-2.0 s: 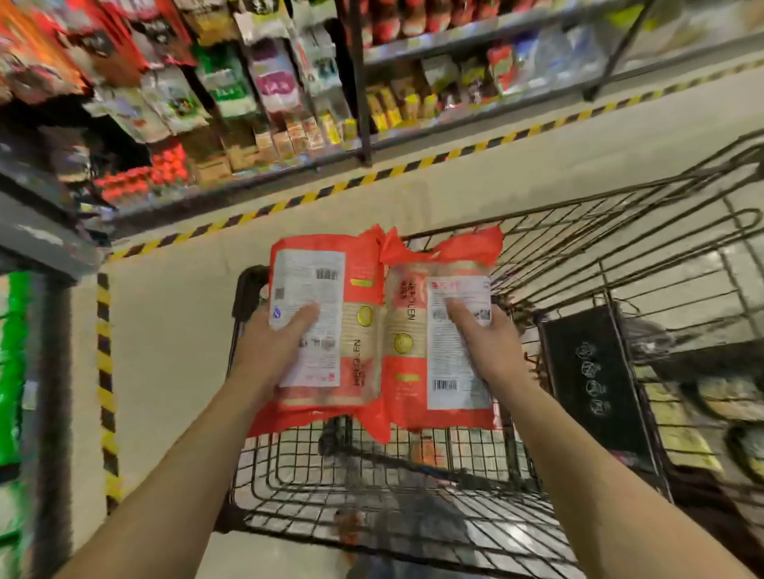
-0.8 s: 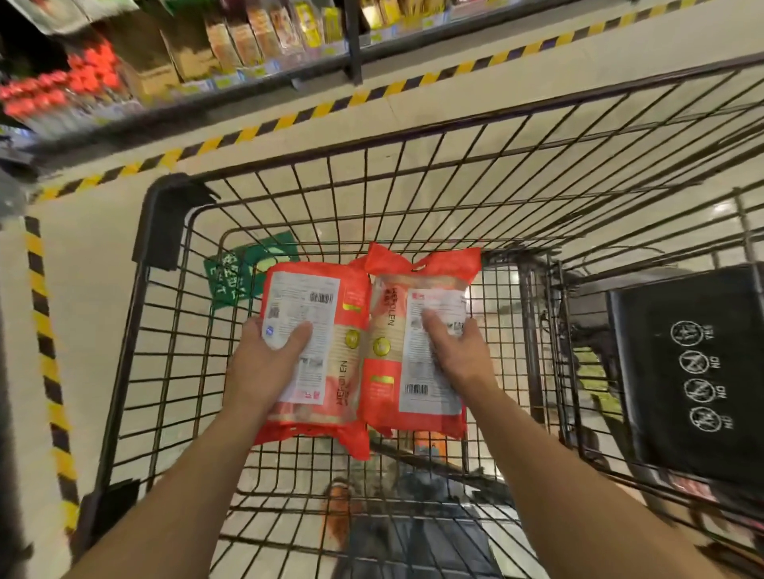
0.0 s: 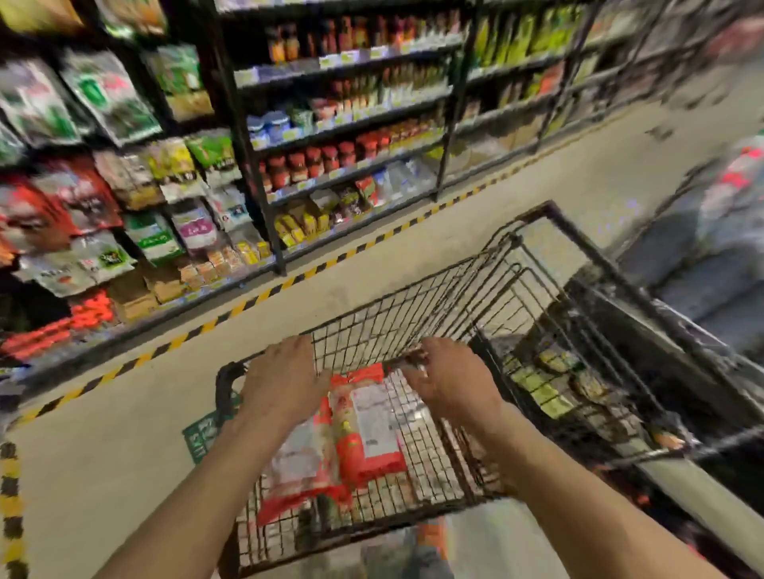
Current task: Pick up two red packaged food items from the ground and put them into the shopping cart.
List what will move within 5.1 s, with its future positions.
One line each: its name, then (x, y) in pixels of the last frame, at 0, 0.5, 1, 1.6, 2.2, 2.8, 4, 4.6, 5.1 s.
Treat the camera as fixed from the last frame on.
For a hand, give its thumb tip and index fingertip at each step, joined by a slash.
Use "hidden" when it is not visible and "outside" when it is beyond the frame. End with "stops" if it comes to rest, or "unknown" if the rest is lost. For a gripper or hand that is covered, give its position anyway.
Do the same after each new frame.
left hand: (330, 366)/(307, 339) outside unknown
right hand: (400, 363)/(420, 349) outside unknown

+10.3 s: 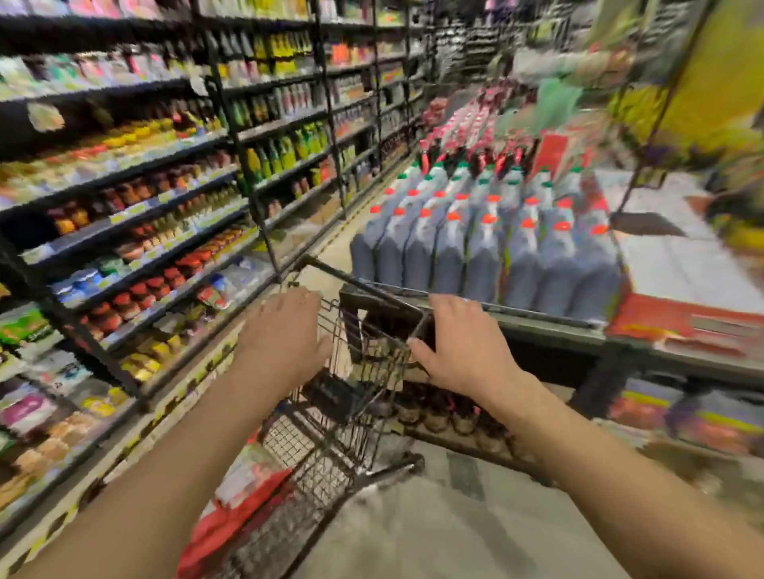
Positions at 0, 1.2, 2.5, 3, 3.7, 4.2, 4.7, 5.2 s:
red pack of paper cups: hidden outside outside outside outside outside outside (584, 325)
left hand: (335, 333)/(317, 294) outside outside outside outside outside outside (580, 332)/(517, 293)
right hand: (408, 340)/(433, 304) outside outside outside outside outside outside (695, 325)/(708, 313)

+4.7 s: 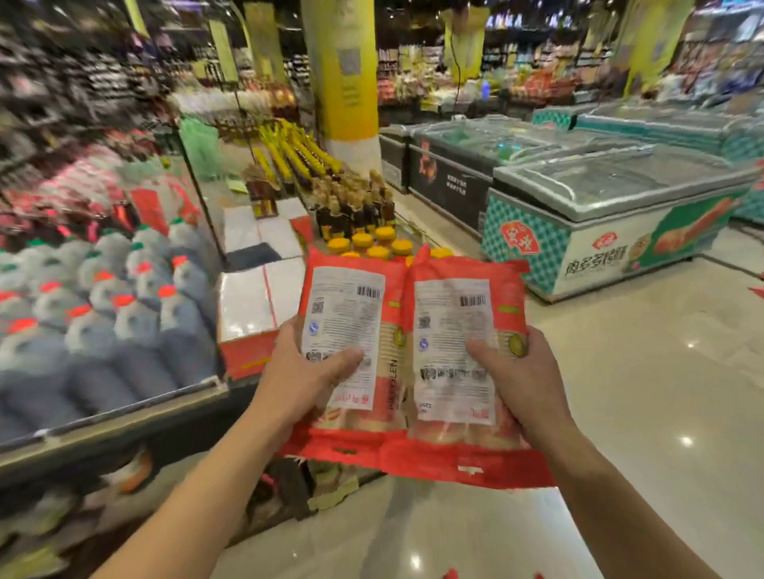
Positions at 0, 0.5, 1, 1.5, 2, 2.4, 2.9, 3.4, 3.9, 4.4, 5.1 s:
red pack of paper cups: (352, 352) outside hidden hidden outside outside outside hidden hidden hidden hidden
red pack of paper cups: (466, 358) outside outside outside outside outside outside outside outside hidden hidden
left hand: (364, 355)/(322, 323) outside unknown
right hand: (464, 346)/(491, 330) (44, 459)/(104, 414) outside outside outside outside outside outside outside outside/(83, 538) outside

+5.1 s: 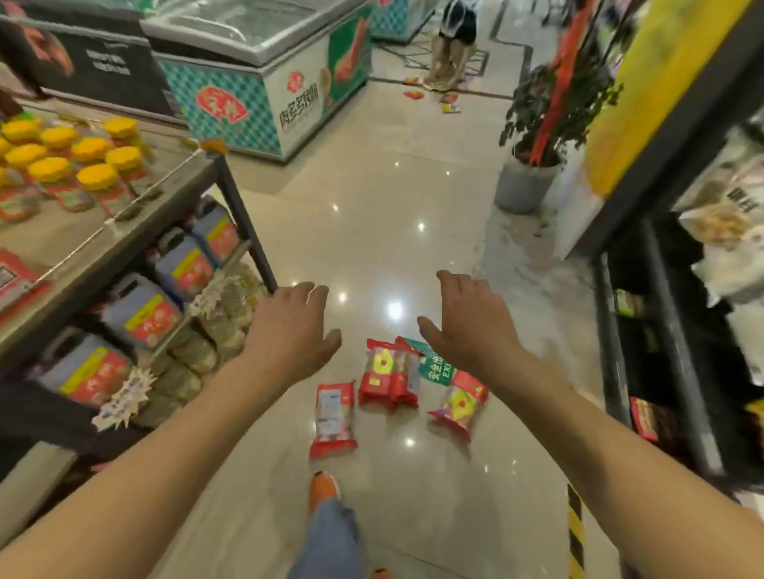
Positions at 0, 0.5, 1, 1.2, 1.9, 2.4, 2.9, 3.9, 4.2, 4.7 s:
red pack of paper cups: (406, 372) (406, 372) (406, 372) (406, 372) (401, 376) (403, 367) (415, 374) (391, 229) (325, 218) outside
red pack of paper cups with yellow emblem: (461, 404) (461, 404) (461, 404) (461, 404) (461, 404) (460, 402) (458, 399) (531, 231) (519, 186) outside
left hand: (341, 327)/(322, 281) (396, 294)/(390, 269) (421, 346)/(417, 332) (418, 367)/(416, 353) (415, 373)/(394, 351) (419, 369)/(398, 355) (431, 375)/(415, 362) (438, 208)/(395, 188) (386, 183)/(314, 158) unknown
right hand: (419, 313)/(444, 269) (447, 296)/(468, 282) (453, 350)/(467, 342) (445, 375)/(458, 370) (451, 389)/(465, 385) (463, 392)/(487, 397) (458, 386)/(474, 396) (520, 215)/(539, 208) (494, 163)/(511, 148) outside

